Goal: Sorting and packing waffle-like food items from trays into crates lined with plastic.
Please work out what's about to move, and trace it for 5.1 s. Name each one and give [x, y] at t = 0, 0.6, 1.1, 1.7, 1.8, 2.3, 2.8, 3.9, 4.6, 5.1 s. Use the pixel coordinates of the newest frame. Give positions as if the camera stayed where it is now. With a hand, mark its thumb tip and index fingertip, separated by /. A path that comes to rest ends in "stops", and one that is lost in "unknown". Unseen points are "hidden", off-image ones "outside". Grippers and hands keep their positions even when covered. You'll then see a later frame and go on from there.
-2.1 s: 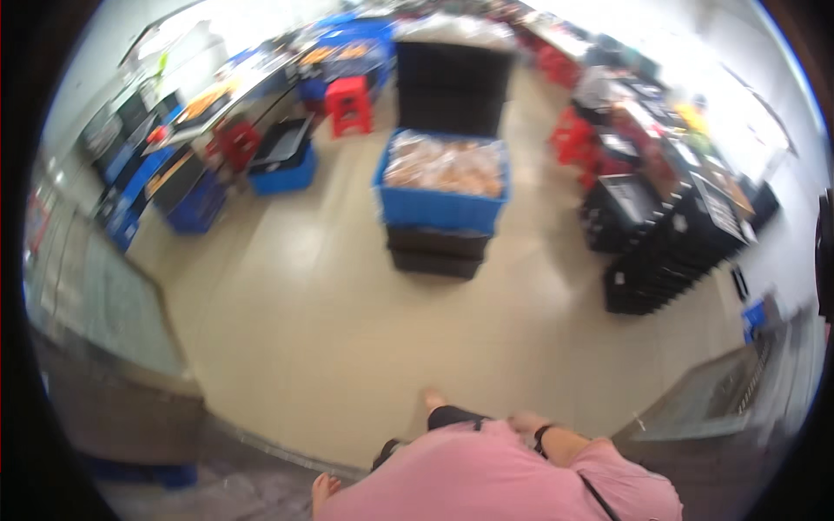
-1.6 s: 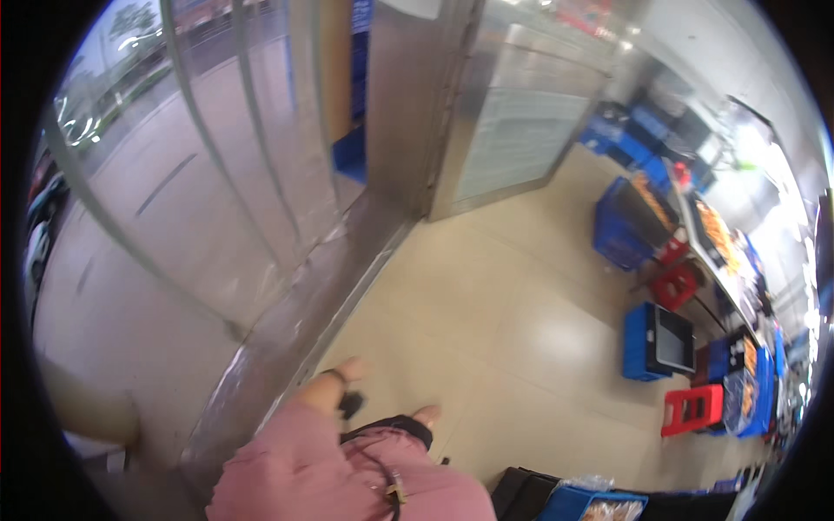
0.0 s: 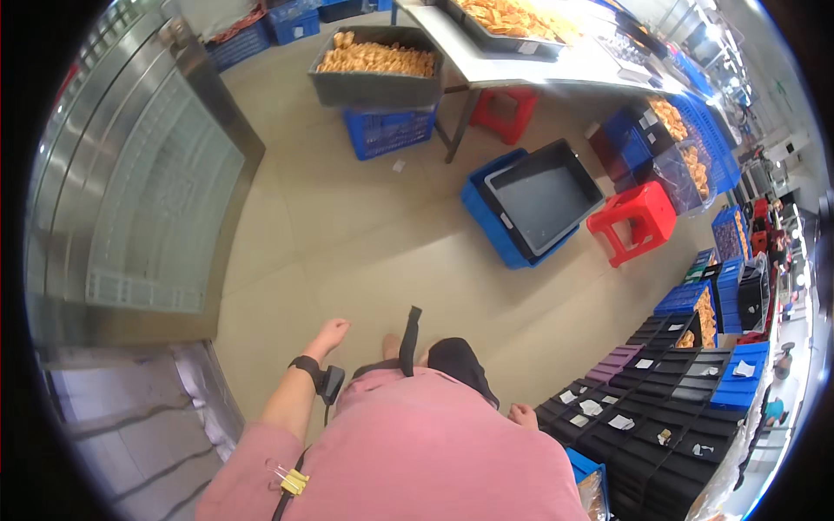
tan waffle-like piece: hidden hidden [492, 22] [461, 3] [462, 10] [399, 15] [399, 12] [376, 35] [348, 35] [349, 23]
tan waffle-like piece: hidden hidden hidden hidden hidden [510, 29] [437, 2] [392, 32] [363, 34] [365, 20]
tan waffle-like piece: hidden hidden hidden hidden hidden hidden hidden hidden [477, 11] [376, 7]
left hand: [347, 331]/[349, 335] [300, 250]/[297, 254] [378, 43]/[378, 44] [463, 2]/[461, 10] [457, 0]/[464, 10] [392, 9]/[404, 13] [398, 6]/[408, 10] [368, 30]/[383, 29] [340, 32]/[357, 31] [343, 19]/[361, 14]
right hand: [512, 408]/[509, 409] [508, 137]/[509, 135] [489, 28]/[500, 18] [469, 2]/outside [476, 15]/[480, 10] [510, 30]/[512, 25] [441, 4]/outside [485, 24]/[493, 22] [476, 5]/[484, 8] [382, 4]/[380, 6]

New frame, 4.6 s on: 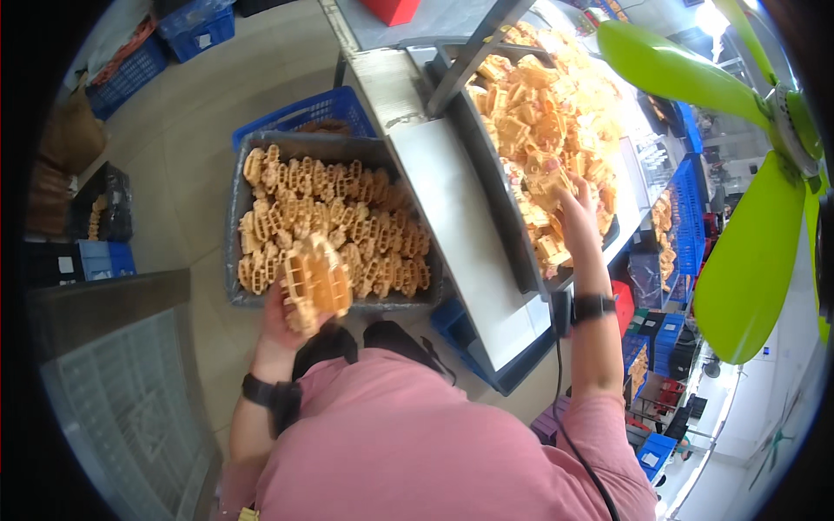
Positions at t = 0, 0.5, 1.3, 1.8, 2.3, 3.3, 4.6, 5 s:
tan waffle-like piece: [300, 289] [273, 300] [344, 289] [302, 260] [266, 209] [215, 176] [294, 141] [294, 146]
tan waffle-like piece: [328, 276] [300, 293] [374, 274] [332, 262] [298, 206] [234, 157] [304, 135] [303, 141]
tan waffle-like piece: [554, 190] [361, 258] [410, 298] [362, 300] [323, 256] [298, 211] [342, 168] [335, 171]
tan waffle-like piece: hidden hidden hidden hidden [561, 147] [337, 201] [352, 165] [345, 166]
left hand: [275, 269]/[313, 261] [271, 243]/[315, 236] [337, 272]/[355, 266] [310, 261]/[318, 274] [252, 228]/[289, 232] [226, 200]/[267, 192] [306, 143]/[318, 161] [298, 154]/[307, 170]
right hand: [560, 187]/[564, 176] [378, 261]/[367, 243] [405, 267]/[403, 258] [365, 246]/[359, 263] [557, 147]/[577, 144] [368, 202]/[352, 184] [345, 163]/[358, 161] [334, 166]/[356, 162]

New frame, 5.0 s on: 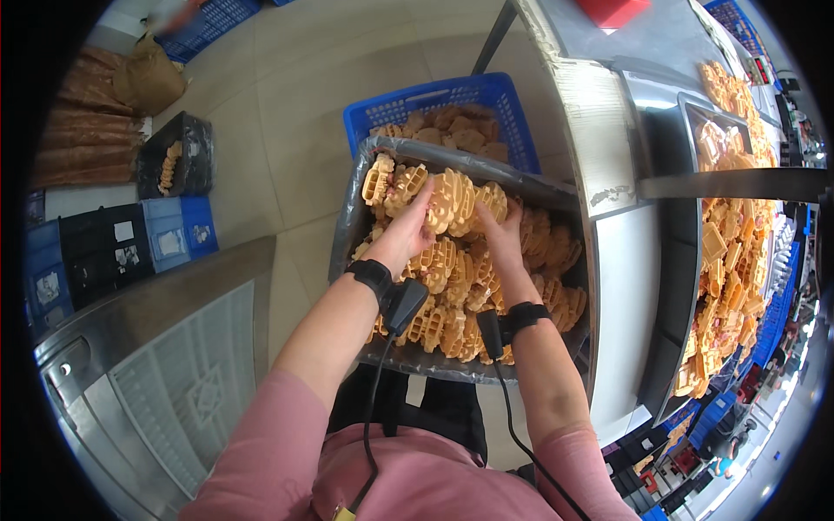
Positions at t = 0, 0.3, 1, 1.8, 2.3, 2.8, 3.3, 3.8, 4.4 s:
tan waffle-like piece: [443, 202] [425, 196] [415, 192] [442, 205] stops
tan waffle-like piece: [461, 204] [445, 194] [435, 194] [458, 212] stops
tan waffle-like piece: [480, 208] [466, 202] [453, 199] [454, 190] hidden hidden hidden hidden [487, 223]
tan waffle-like piece: [494, 204] [483, 200] [473, 192] hidden hidden hidden hidden hidden hidden
tan waffle-like piece: hidden hidden hidden hidden hidden [705, 253] [704, 270] [625, 354] [532, 336]
left hand: [432, 176]/[440, 195] [407, 181]/[416, 190] [420, 208]/[416, 209] [438, 249]/[445, 221] [437, 224]/[460, 204] [442, 201]/[467, 197] [524, 318]/[540, 279] [656, 312]/[644, 288] [538, 305]/[560, 315]
right hand: [480, 205]/[504, 195] [463, 205]/[497, 194] [459, 201]/[489, 183] [468, 194]/[470, 187] [626, 267]/[613, 239] [696, 261]/[701, 251] [695, 288]/[710, 272] [692, 341]/[694, 306] [709, 335]/[715, 303]

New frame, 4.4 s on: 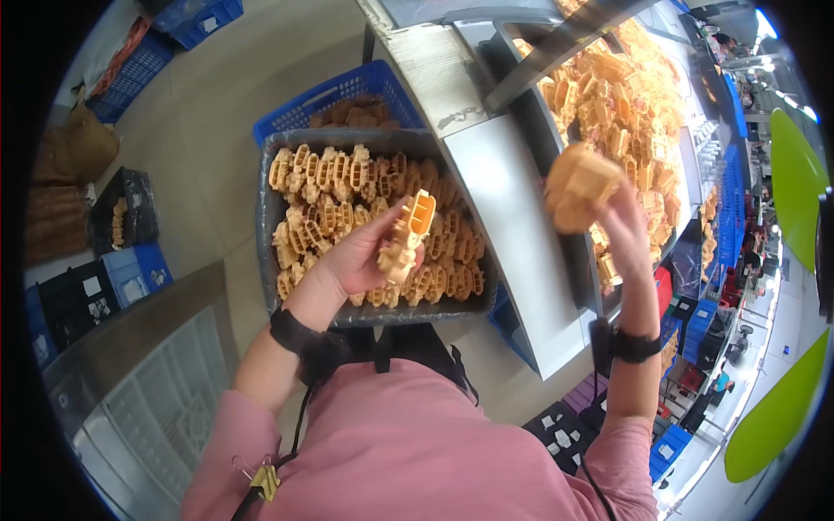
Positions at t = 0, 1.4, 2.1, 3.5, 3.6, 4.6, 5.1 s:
tan waffle-like piece: [408, 236] [369, 277] [382, 243] [336, 267] [340, 267] [395, 177] [394, 173]
tan waffle-like piece: [581, 188] [399, 269] [413, 223] [366, 256] [369, 254] [409, 170] [408, 170]
tan waffle-like piece: hidden [622, 149] [449, 225] [395, 276] [398, 274] [421, 181] [421, 178]
tan waffle-like piece: hidden hidden hidden [426, 264] [428, 263] [436, 174] [433, 172]
left hand: [398, 205]/[433, 216] [368, 243]/[397, 253] [358, 206]/[404, 204] [329, 232]/[379, 237] [332, 235]/[380, 239] [394, 169]/[394, 170] [384, 159]/[395, 170]
right hand: [592, 195]/[591, 168] [607, 160]/[626, 155] [450, 239]/[468, 231] [443, 250]/[442, 210] [441, 252]/[442, 218] [424, 175]/[450, 167] [413, 176]/[445, 168]

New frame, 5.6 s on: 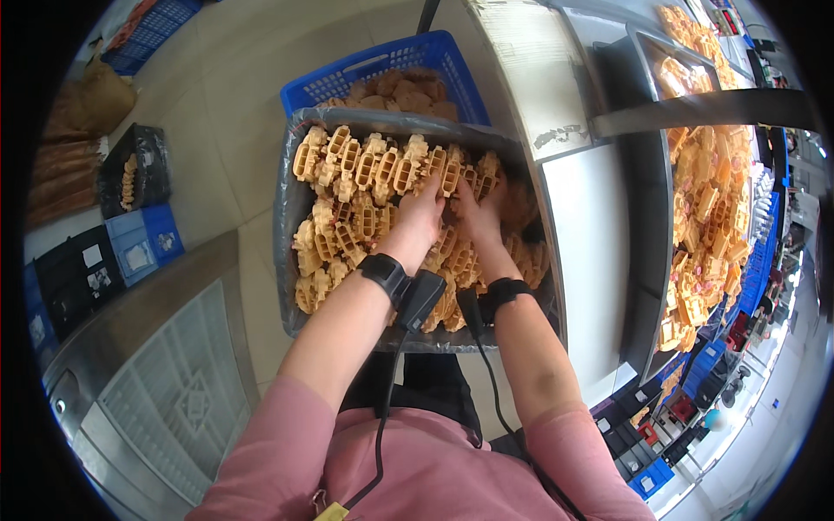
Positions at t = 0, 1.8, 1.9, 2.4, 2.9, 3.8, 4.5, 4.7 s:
tan waffle-like piece: hidden [592, 359] [586, 360] [535, 307] [505, 327] [493, 318] [531, 345] [505, 324]
tan waffle-like piece: hidden hidden hidden [700, 290] [581, 352] [542, 331] [563, 348] [535, 328]
tan waffle-like piece: hidden hidden hidden hidden hidden hidden [688, 356] [667, 330]
left hand: [435, 174]/[430, 187] [613, 306]/[619, 331] [609, 315]/[614, 329] [530, 296]/[547, 267] [504, 290]/[523, 291] [489, 272]/[540, 281] [536, 326]/[548, 322] [503, 297]/[524, 299]
right hand: [459, 183]/[501, 170] [651, 335]/[662, 295] [669, 313]/[678, 278] [700, 299]/[711, 284] [598, 325]/[589, 298] [588, 394]/[617, 357] [612, 367]/[620, 325] [667, 343]/[681, 312]

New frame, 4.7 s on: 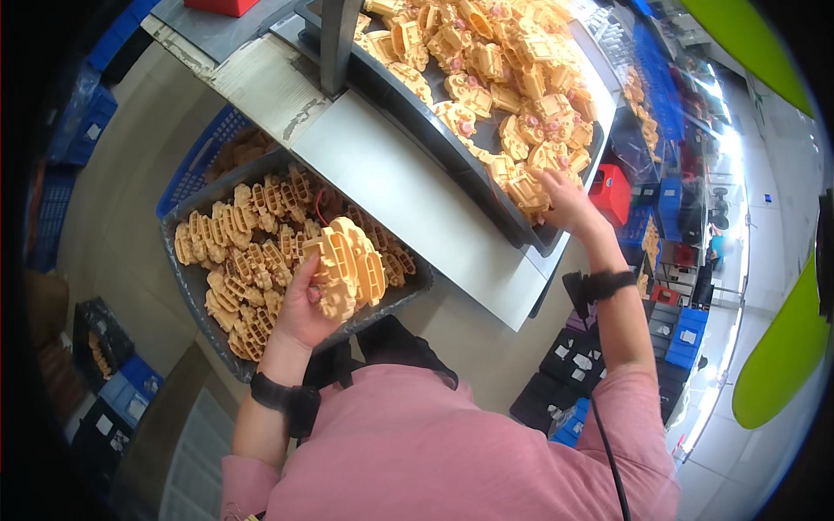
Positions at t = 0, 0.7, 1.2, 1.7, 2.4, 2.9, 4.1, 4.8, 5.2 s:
tan waffle-like piece: [334, 274] [315, 263] [296, 279] [287, 294] [271, 303] [356, 218] [354, 172] [327, 175] [327, 175]
tan waffle-like piece: [362, 263] [347, 252] [330, 270] [320, 283] [297, 290] [371, 209] [370, 166] [350, 165] [350, 165]
tan waffle-like piece: [529, 190] [348, 230] [341, 254] [350, 268] [287, 285] hidden hidden hidden hidden
tan waffle-like piece: [563, 191] [563, 191] [563, 191] [568, 195] [302, 266] hidden hidden hidden hidden
left hand: [310, 255]/[342, 248] [281, 250]/[315, 238] [270, 256]/[317, 238] [268, 253]/[334, 233] [234, 292]/[271, 272] [320, 206]/[323, 204] [321, 178]/[337, 183] [335, 182]/[351, 188] [232, 266]/[208, 255]
right hand: [551, 202]/[541, 167] [371, 254]/[389, 238] [360, 278]/[365, 258] [570, 188]/[588, 192] [320, 281]/[331, 245] [375, 218]/[356, 209] [375, 175]/[384, 166] [353, 185]/[366, 172] [395, 195]/[408, 186]

